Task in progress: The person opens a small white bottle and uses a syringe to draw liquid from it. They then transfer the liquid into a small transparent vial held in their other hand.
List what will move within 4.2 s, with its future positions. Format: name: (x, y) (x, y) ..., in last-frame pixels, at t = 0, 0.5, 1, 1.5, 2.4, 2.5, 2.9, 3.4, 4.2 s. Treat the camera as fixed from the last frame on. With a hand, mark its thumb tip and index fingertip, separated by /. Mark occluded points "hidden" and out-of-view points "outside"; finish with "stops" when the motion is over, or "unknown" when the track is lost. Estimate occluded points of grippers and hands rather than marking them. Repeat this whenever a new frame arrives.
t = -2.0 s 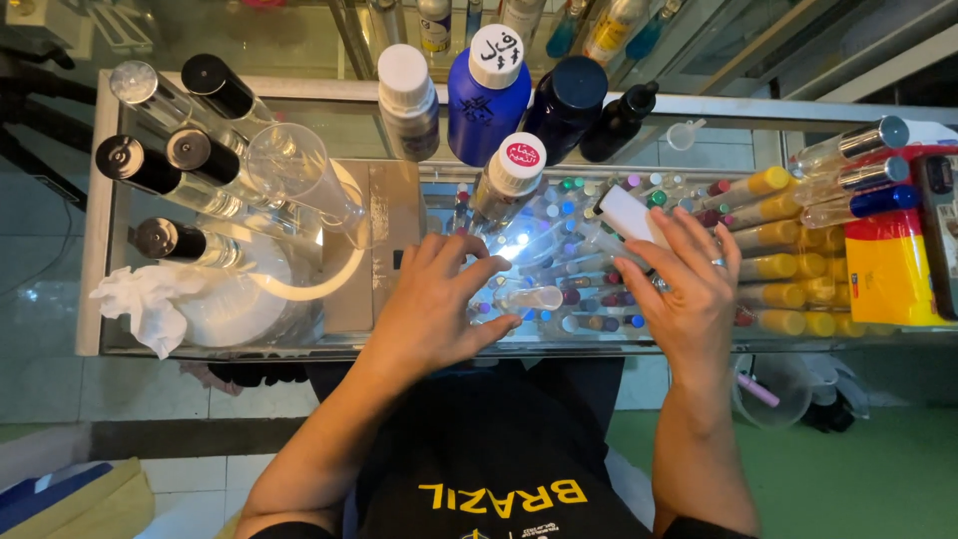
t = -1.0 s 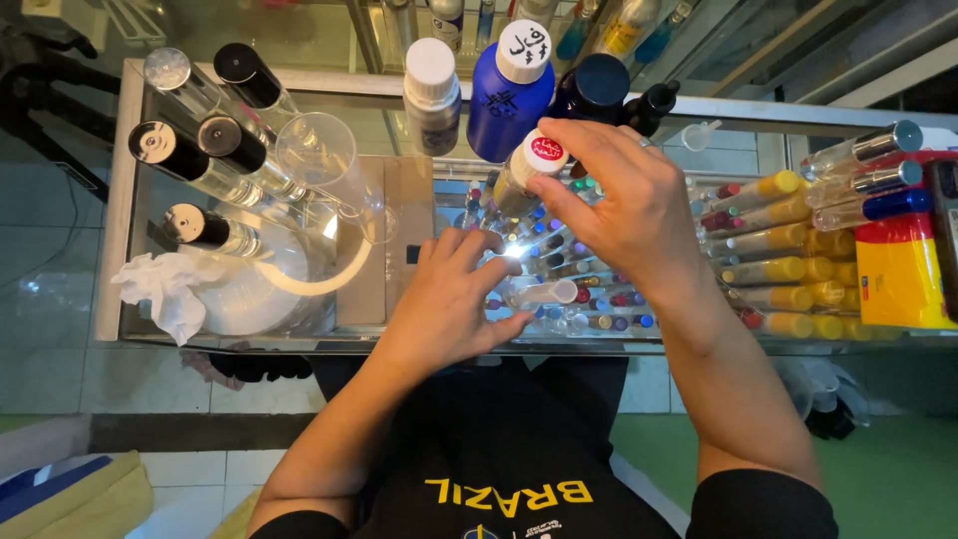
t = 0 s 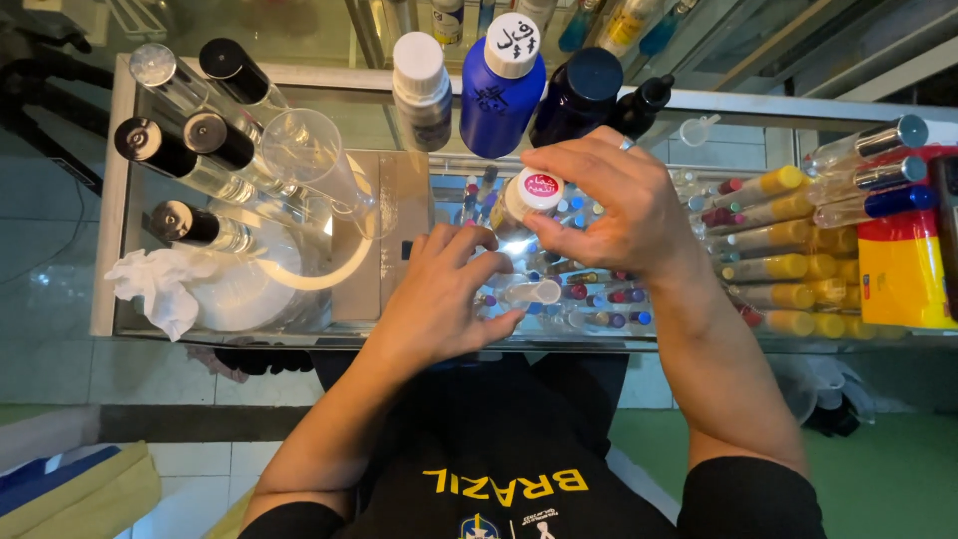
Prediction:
left hand: (517, 314)/(507, 274) (510, 317)/(503, 269) (534, 244)/(524, 165) (489, 234)/(487, 204) (557, 221)/(542, 155) (559, 225)/(541, 158) (558, 227)/(539, 165) stops
right hand: (516, 214)/(523, 164) (518, 211)/(526, 152) (514, 219)/(529, 155) (655, 160)/(631, 152) (617, 174)/(624, 144) (578, 191)/(586, 154) (508, 212)/(540, 156) (505, 217)/(529, 147) (526, 220)/(536, 138)

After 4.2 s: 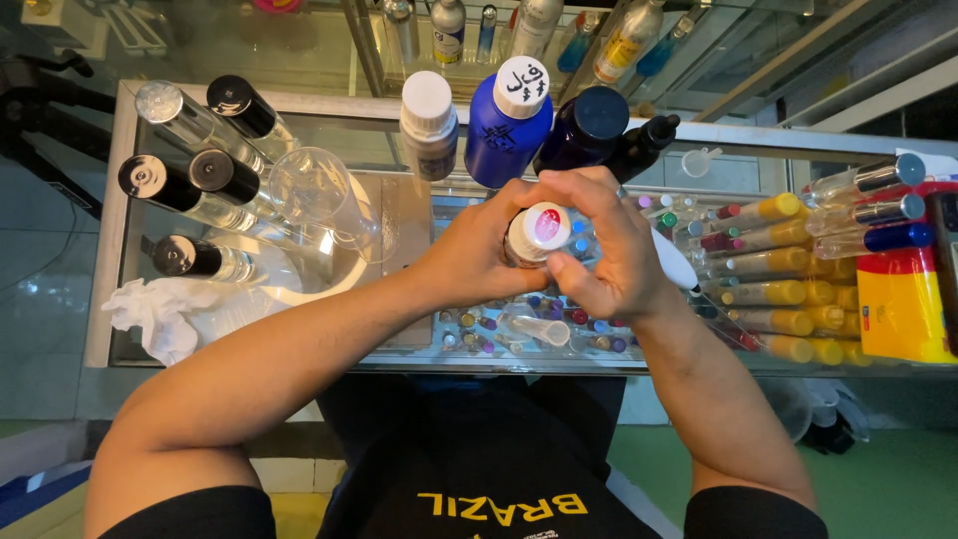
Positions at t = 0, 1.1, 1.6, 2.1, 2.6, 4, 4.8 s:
white screw cap with pink label: (546, 226) (546, 226) (570, 223) (581, 224) hidden hidden hidden
left hand: (565, 272)/(554, 202) (558, 272)/(550, 205) (563, 270)/(556, 207) (562, 269)/(551, 203) (562, 271)/(557, 206) (565, 271)/(560, 217) (560, 273)/(549, 234)
right hand: (534, 260)/(545, 179) (525, 258)/(575, 159) (572, 252)/(543, 207) (571, 226)/(562, 205) (569, 247)/(590, 225) (540, 257)/(541, 239) (535, 260)/(538, 230)

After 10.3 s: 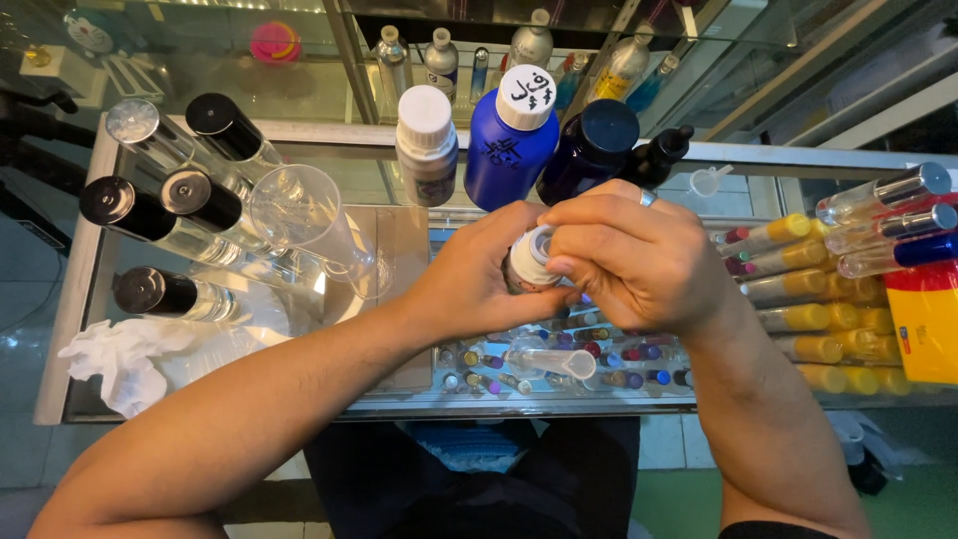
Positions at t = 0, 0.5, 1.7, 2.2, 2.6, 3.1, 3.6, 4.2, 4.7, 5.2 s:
translucent plastic inner plug: (545, 244) (549, 249) (544, 253) (545, 251) (554, 245) (601, 246) (711, 225) (702, 236) stops
clear plastic syringe with needle: hidden hidden hidden hidden hidden hidden (661, 301) (661, 301) (647, 300) (706, 317)
left hand: (575, 291)/(567, 224) (570, 292)/(564, 227) (580, 307)/(569, 240) (579, 302)/(565, 246) (588, 307)/(573, 241) (584, 318)/(569, 246) (573, 321)/(568, 245) (566, 321)/(564, 240) (566, 318)/(558, 244) (570, 330)/(560, 240)
right hand: (557, 255)/(556, 255) (542, 271)/(560, 262) (529, 272)/(555, 269) (535, 270)/(555, 268) (536, 263)/(531, 240) (586, 269)/(592, 226) (701, 245)/(713, 228) (713, 249)/(713, 228) (634, 317)/(626, 286) (695, 328)/(711, 289)

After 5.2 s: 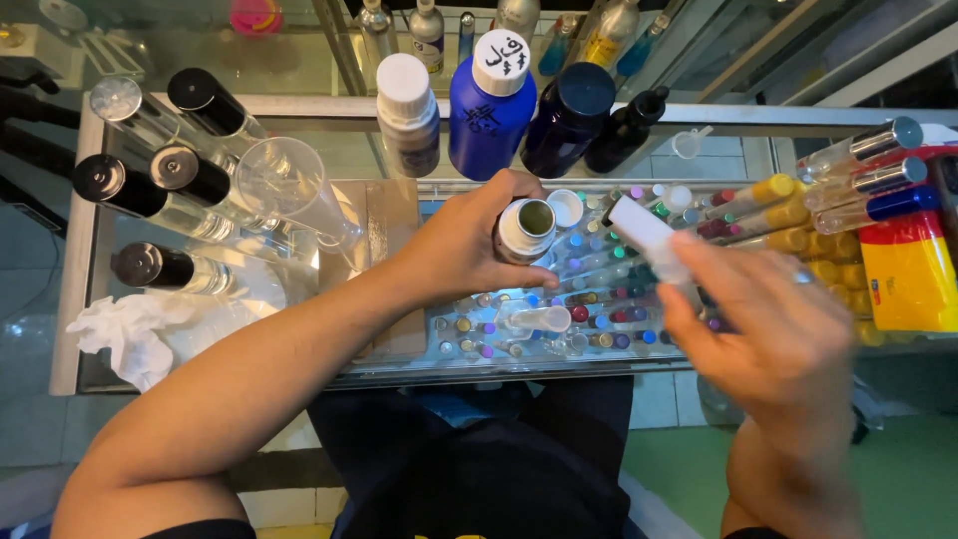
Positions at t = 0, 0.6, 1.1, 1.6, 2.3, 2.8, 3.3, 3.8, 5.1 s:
clear plastic syringe with needle: (674, 269) (831, 175) (732, 130) (697, 79) (673, 128) (674, 140) (658, 142) (665, 138) (661, 148)
right hand: (668, 282)/(680, 243) (892, 193)/(909, 155) (759, 132)/(866, 32) (775, 38)/(687, 24) (736, 90)/(676, 139) (746, 98)/(679, 144) (738, 88)/(674, 132) (730, 102)/(668, 125) (719, 114)/(655, 154)

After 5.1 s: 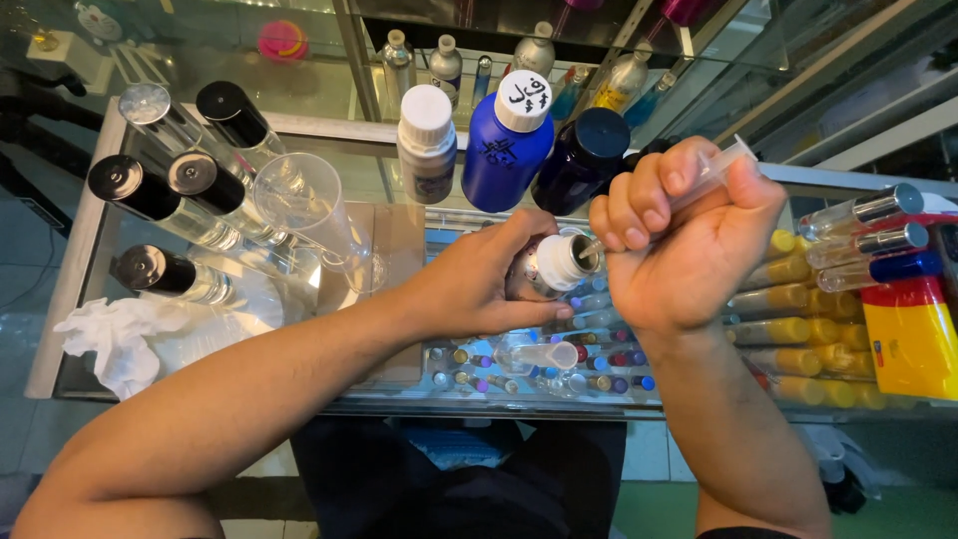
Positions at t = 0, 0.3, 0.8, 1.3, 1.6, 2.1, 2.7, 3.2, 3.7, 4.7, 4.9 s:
clear plastic syringe with needle: (681, 192) (680, 192) (675, 192) (675, 194) (675, 194) (682, 191) (688, 189) (691, 188) (692, 187) (699, 186) (701, 185)
right hand: (737, 164)/(672, 198) (731, 159)/(670, 196) (725, 160)/(665, 195) (726, 163)/(664, 199) (735, 156)/(665, 196) (750, 152)/(669, 198) (767, 151)/(672, 200) (779, 148)/(674, 203) (780, 148)/(672, 203) (796, 148)/(676, 206) (799, 148)/(676, 204)

